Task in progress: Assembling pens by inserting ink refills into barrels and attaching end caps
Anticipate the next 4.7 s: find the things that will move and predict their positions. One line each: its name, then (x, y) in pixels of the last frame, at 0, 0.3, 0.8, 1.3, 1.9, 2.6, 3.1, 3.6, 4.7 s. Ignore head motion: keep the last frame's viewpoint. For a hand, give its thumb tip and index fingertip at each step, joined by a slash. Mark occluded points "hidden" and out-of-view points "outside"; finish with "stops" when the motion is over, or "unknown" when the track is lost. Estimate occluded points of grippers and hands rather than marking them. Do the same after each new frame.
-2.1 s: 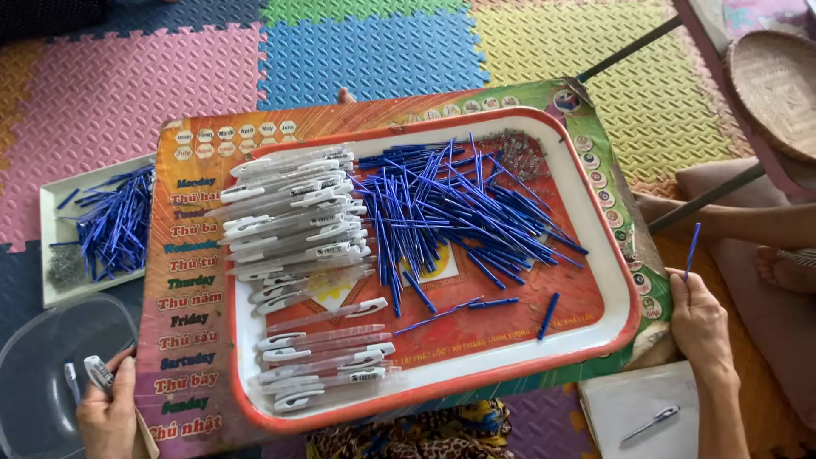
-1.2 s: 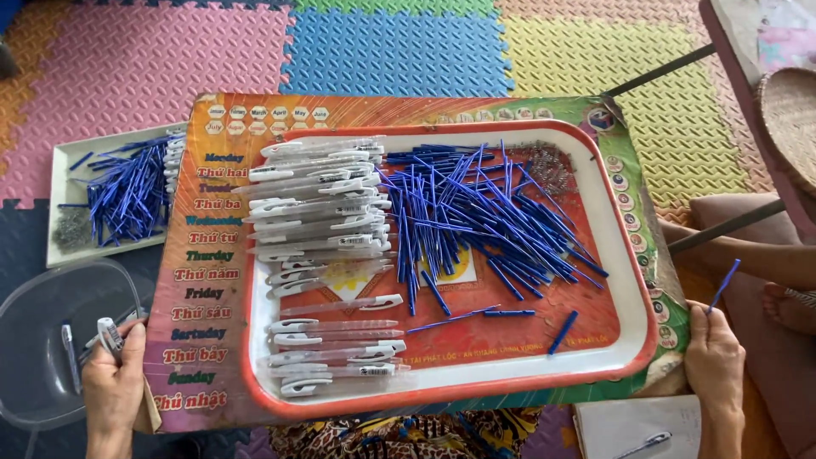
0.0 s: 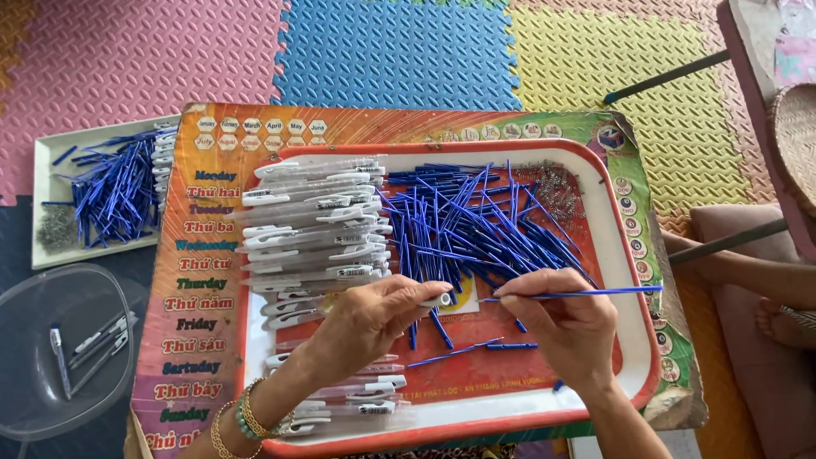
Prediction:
white and clear pen barrel: (414, 302) (383, 314) (418, 330) stops
thin blue ink refill: (574, 293) (598, 262) (680, 276) (679, 275) (683, 268) (689, 273) (679, 270) (673, 268) (555, 257)
small metal spring: hidden hidden hidden hidden (592, 248) (598, 251) (605, 260) (602, 265) (494, 288)
left hand: (423, 313)/(446, 285) (424, 329)/(435, 318) (565, 239)/(570, 237) (576, 247)/(575, 238) (589, 243)/(592, 242) (596, 249)/(603, 247) (602, 259)/(613, 255) (592, 273)/(613, 257) (489, 299)/(505, 275)
right hand: (507, 297)/(516, 292) (554, 274)/(547, 266) (659, 268)/(649, 265) (652, 263)/(643, 262) (643, 253)/(640, 252) (658, 259)/(653, 257) (642, 255)/(634, 253) (630, 256)/(629, 254) (514, 273)/(519, 262)

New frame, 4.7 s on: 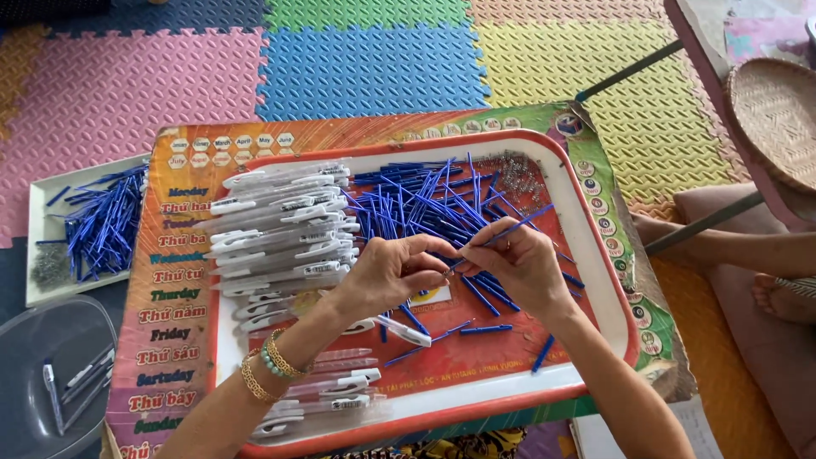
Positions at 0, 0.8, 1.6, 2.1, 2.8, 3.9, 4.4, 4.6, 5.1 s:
white and clear pen barrel: (383, 321) (383, 321) (383, 321) (383, 321) (383, 321) (383, 321) (383, 321) (392, 320) (403, 324)
thin blue ink refill: (505, 233) (501, 234) (477, 266) (474, 272) (517, 268) (521, 273) (529, 291) (505, 319) (525, 317)
small metal spring: (450, 270) (445, 270) hidden hidden (453, 284) (454, 289) (472, 293) (453, 325) (462, 320)
left hand: (446, 282)/(459, 256) (439, 280)/(451, 251) (424, 277)/(431, 252) (435, 289)/(442, 271) (441, 293)/(449, 281) (437, 295)/(447, 284) (410, 331)/(419, 311) (398, 322)/(401, 319) (418, 331)/(425, 314)
right hand: (468, 253)/(471, 242) (473, 239)/(479, 243) (446, 278)/(449, 270) (446, 285)/(444, 277) (493, 268)/(488, 265) (494, 273)/(490, 270) (485, 295)/(481, 288) (468, 324)/(464, 319) (487, 318)/(479, 310)

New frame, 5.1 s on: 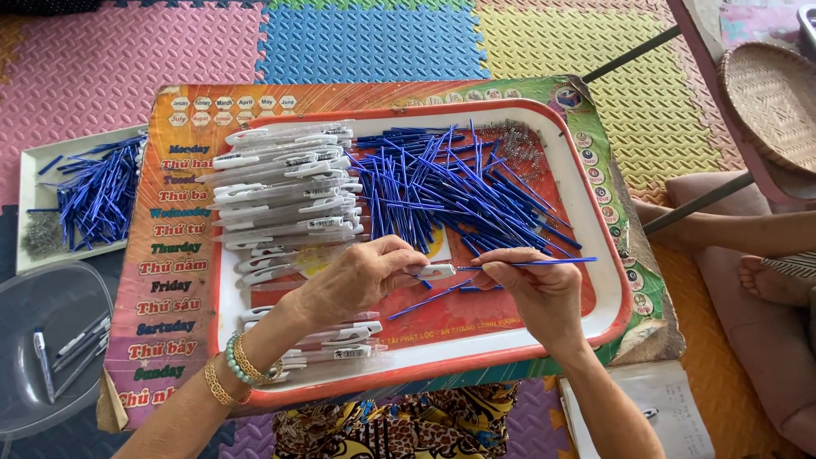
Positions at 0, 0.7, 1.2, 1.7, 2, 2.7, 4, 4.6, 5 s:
white and clear pen barrel: (405, 273) (404, 253) (403, 257) (409, 262) (410, 260) (415, 259) hidden hidden (88, 394)
blue pen end cap: (479, 289) (479, 292) (510, 232) (477, 239) (473, 238) (467, 240) hidden hidden hidden
left hand: (419, 281)/(426, 265) (418, 262)/(430, 229) (420, 266)/(434, 237) (421, 271)/(438, 238) (424, 269)/(441, 238) (424, 269)/(436, 243) (12, 331)/outside (95, 314)/(51, 302) (312, 259)/(319, 234)
right hand: (488, 267)/(480, 259) (490, 296)/(478, 277) (507, 240)/(518, 220) (459, 245)/(461, 236) (482, 235)/(477, 226) (468, 246)/(481, 227) (453, 261)/(447, 250) (431, 311)/(435, 307) (471, 309)/(450, 302)

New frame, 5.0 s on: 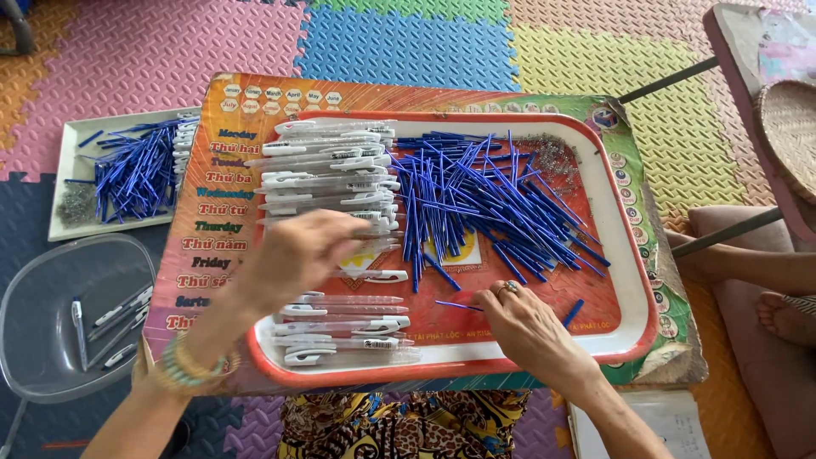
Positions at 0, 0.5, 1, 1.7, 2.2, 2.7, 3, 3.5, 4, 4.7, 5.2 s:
thin blue ink refill: (472, 307) (509, 264) (491, 286) (459, 226) (461, 227) (467, 232) (474, 250) (534, 260) (538, 262) (520, 272) (489, 255)
white and clear pen barrel: (354, 275) (354, 275) (354, 275) (354, 275) (354, 275) (354, 275) (354, 275) (354, 275) (354, 275) (400, 293) (415, 281)
small metal spring: hidden hidden hidden hidden (495, 269) (492, 270) (479, 275) (490, 279) (488, 279) (461, 285) hidden
left hand: (356, 248)/(366, 225) (446, 249)/(456, 237) (479, 283)/(485, 280) (435, 200)/(443, 191) (438, 204)/(445, 193) (444, 208)/(453, 196) (472, 239)/(485, 226) (445, 285)/(444, 275) (357, 267)/(356, 253) (404, 297)/(405, 282) (418, 285)/(440, 261)
right hand: (500, 313)/(478, 305) (521, 289)/(513, 277) (512, 300)/(505, 291) (590, 219)/(589, 209) (502, 283)/(499, 264) (502, 284)/(496, 268) (480, 282)/(480, 262) (499, 279)/(502, 265) (505, 278)/(509, 267) (481, 284)/(490, 273) (451, 290)/(449, 253)

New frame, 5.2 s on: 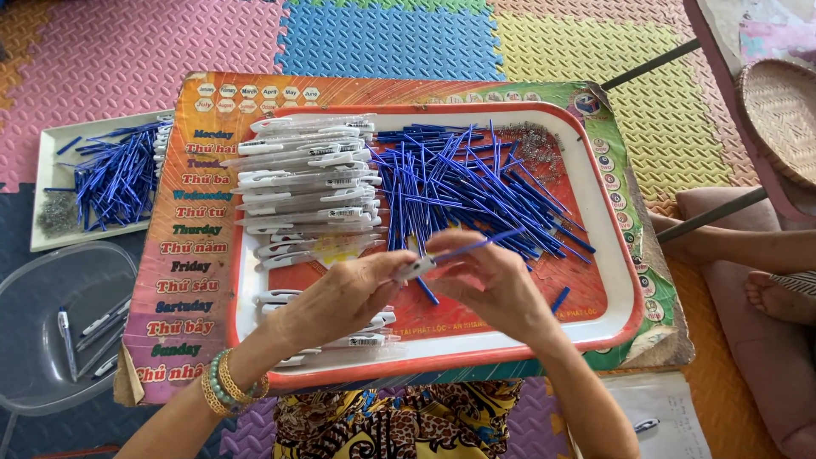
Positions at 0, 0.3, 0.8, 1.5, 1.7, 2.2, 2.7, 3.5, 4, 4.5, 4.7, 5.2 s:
white and clear pen barrel: (395, 277) (384, 241) (380, 242) (402, 261) (404, 264) (404, 256) (414, 255) (426, 252) (425, 252) (415, 253) stops
blue pen end cap: (426, 289) (426, 289) (439, 270) (477, 235) (470, 237) (473, 236) (474, 241) (476, 241) (478, 241) (477, 244) stops
left hand: (400, 281)/(421, 256) (392, 248)/(408, 222) (388, 248)/(404, 223) (411, 267)/(435, 238) (406, 270)/(433, 238) (414, 263)/(433, 236) (426, 263)/(439, 243) (434, 261)/(449, 238) (431, 263)/(444, 241) (425, 262)/(446, 233) (428, 263)/(448, 233) (423, 258)/(438, 236)
right hand: (434, 285)/(430, 247) (423, 247)/(426, 226) (446, 283)/(439, 267) (461, 245)/(461, 236) (453, 247)/(454, 240) (471, 238)/(471, 226) (460, 244)/(471, 243) (487, 238)/(483, 236) (492, 234)/(493, 235) (453, 240)/(456, 237) (454, 242)/(458, 238) (476, 231)/(479, 231)

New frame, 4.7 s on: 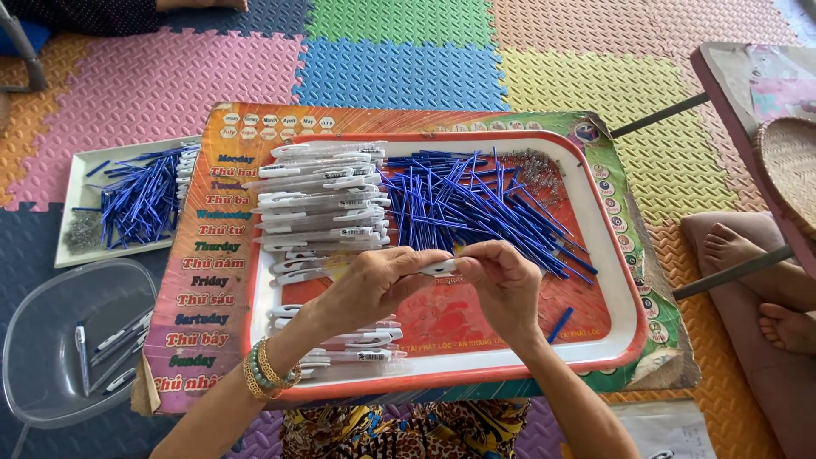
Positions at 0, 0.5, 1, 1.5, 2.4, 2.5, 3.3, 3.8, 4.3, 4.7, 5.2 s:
white and clear pen barrel: (421, 270) (418, 266) (404, 258) (404, 262) (402, 268) (403, 267) (403, 268) (403, 270) (403, 269) (404, 276) (405, 279)
left hand: (432, 279)/(451, 251) (427, 274)/(441, 253) (418, 262)/(431, 244) (415, 268)/(431, 245) (419, 273)/(440, 247) (419, 273)/(440, 247) (419, 274)/(439, 250) (419, 274)/(438, 249) (418, 276)/(437, 251) (423, 287)/(442, 261) (424, 288)/(443, 263)
right hand: (457, 259)/(460, 256) (477, 249)/(480, 249) (506, 237)/(508, 233) (483, 252)/(484, 233) (478, 253)/(478, 248) (478, 253)/(479, 246) (479, 255)/(477, 247) (477, 256)/(476, 249) (474, 259)/(476, 252) stops

